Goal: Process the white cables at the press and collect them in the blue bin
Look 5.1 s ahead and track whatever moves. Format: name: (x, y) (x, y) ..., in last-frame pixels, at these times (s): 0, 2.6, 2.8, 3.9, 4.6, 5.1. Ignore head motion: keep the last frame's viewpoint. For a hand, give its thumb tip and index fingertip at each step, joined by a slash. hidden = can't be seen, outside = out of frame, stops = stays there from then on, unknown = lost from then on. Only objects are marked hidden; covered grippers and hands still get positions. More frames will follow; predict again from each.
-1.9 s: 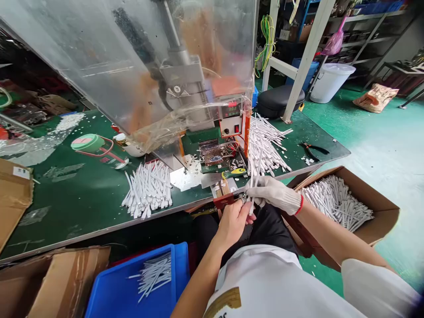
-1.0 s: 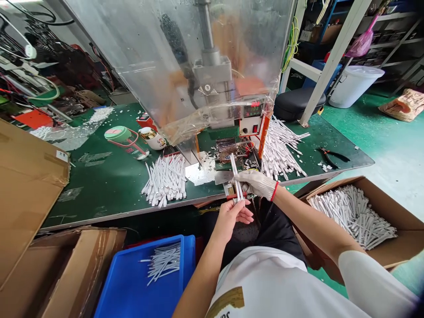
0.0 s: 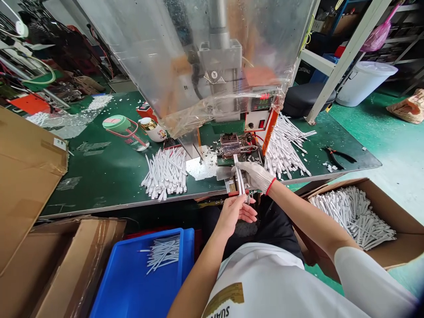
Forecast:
pair of white cables: hidden hidden (317, 161) (267, 186) (256, 180) (237, 175)
left hand: (248, 191)/(255, 202) (180, 199)/(175, 213) (205, 214)/(207, 213) (260, 203)/(262, 213) (257, 209)/(258, 213) (246, 195)/(250, 206)
right hand: (235, 164)/(234, 169) (302, 156)/(307, 152) (309, 158)/(312, 162) (268, 188)/(262, 191) (254, 187)/(254, 193) (235, 173)/(240, 175)

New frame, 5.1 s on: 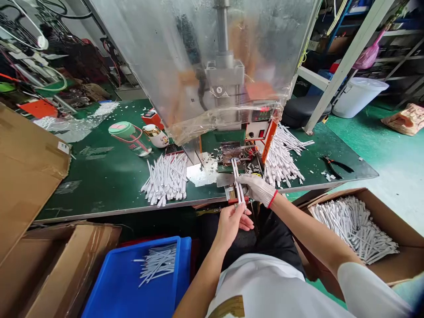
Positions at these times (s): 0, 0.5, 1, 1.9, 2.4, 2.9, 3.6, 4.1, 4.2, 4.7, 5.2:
pair of white cables: (237, 182) (239, 181) (239, 184) (239, 183) (238, 183) (242, 236) hidden hidden hidden hidden hidden
large bundle of white cables: (166, 178) (166, 178) (166, 178) (166, 178) (166, 178) (166, 178) (166, 178) (173, 177) (171, 177) (153, 180) (116, 184)
left hand: (246, 202)/(250, 214) (244, 201)/(249, 214) (245, 200)/(252, 212) (244, 196)/(255, 210) (244, 199)/(254, 211) (233, 260)/(235, 282) (162, 188)/(160, 197) (180, 164)/(158, 167) (187, 166)/(162, 167) (166, 178)/(153, 170) (118, 189)/(108, 183)
right hand: (236, 180)/(240, 183) (236, 179)/(240, 181) (236, 179)/(241, 181) (233, 165)/(234, 168) (233, 164)/(234, 168) (297, 137)/(291, 150) (270, 187)/(268, 190) (266, 197)/(263, 201) (264, 197)/(262, 202) (259, 207)/(257, 211) (238, 231)/(240, 237)

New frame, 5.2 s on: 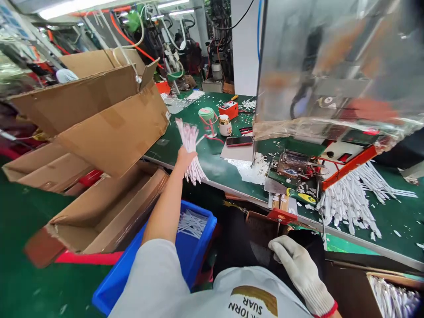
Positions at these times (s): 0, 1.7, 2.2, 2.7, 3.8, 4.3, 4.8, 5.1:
pair of white cables: hidden hidden hidden hidden hidden (409, 191) (367, 246) (341, 267)
left hand: (190, 157)/(186, 150) (261, 239)/(256, 244) unknown
right hand: (273, 244)/(270, 250) outside/(416, 213) unknown

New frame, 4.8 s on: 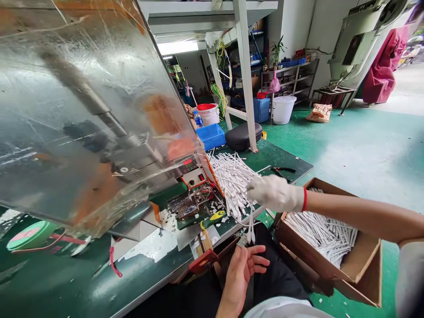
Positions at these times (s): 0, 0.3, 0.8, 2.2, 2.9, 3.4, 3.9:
pair of white cables: (251, 221) (253, 253) (220, 262) (183, 248) (185, 243) (185, 244) (188, 245)
left hand: (245, 248)/(256, 246) (260, 266)/(266, 265) (237, 284)/(246, 285) (207, 262)/(219, 261) (207, 256)/(222, 264) (207, 255)/(221, 263) (204, 252)/(223, 259)
right hand: (258, 195)/(254, 196) (256, 222)/(251, 224) unknown

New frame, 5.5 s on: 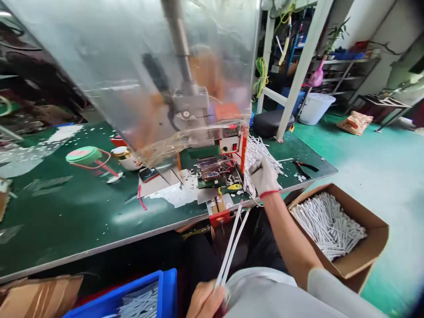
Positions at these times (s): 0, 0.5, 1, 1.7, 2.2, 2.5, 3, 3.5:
pair of white cables: hidden hidden (276, 147) (249, 199) (235, 198) (221, 197) stops
right hand: (252, 160)/(250, 169) (276, 164)/(277, 162) (274, 159)/(277, 161) (246, 208)/(247, 210) (232, 201)/(233, 208) (216, 192)/(217, 200) (217, 190)/(217, 196) (216, 183)/(215, 189)

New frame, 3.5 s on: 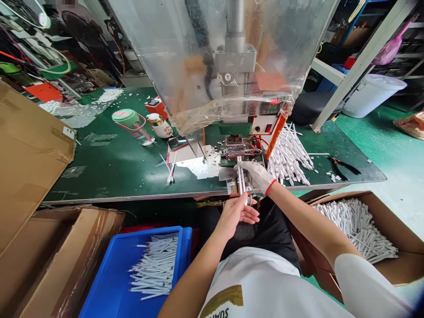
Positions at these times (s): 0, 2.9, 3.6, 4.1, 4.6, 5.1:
pair of white cables: (241, 178) (174, 172) stops
pair of white cables: hidden (312, 159) (265, 181) (243, 178) stops
left hand: (249, 193)/(257, 204) (207, 224)/(203, 236) (261, 210)/(261, 219) (250, 203)/(252, 208) (248, 195)/(252, 207) (247, 192)/(255, 204)
right hand: (239, 163)/(236, 168) (309, 165)/(312, 166) (258, 193)/(256, 196) (241, 178)/(242, 184) (237, 174)/(238, 179) (238, 162)/(235, 167)

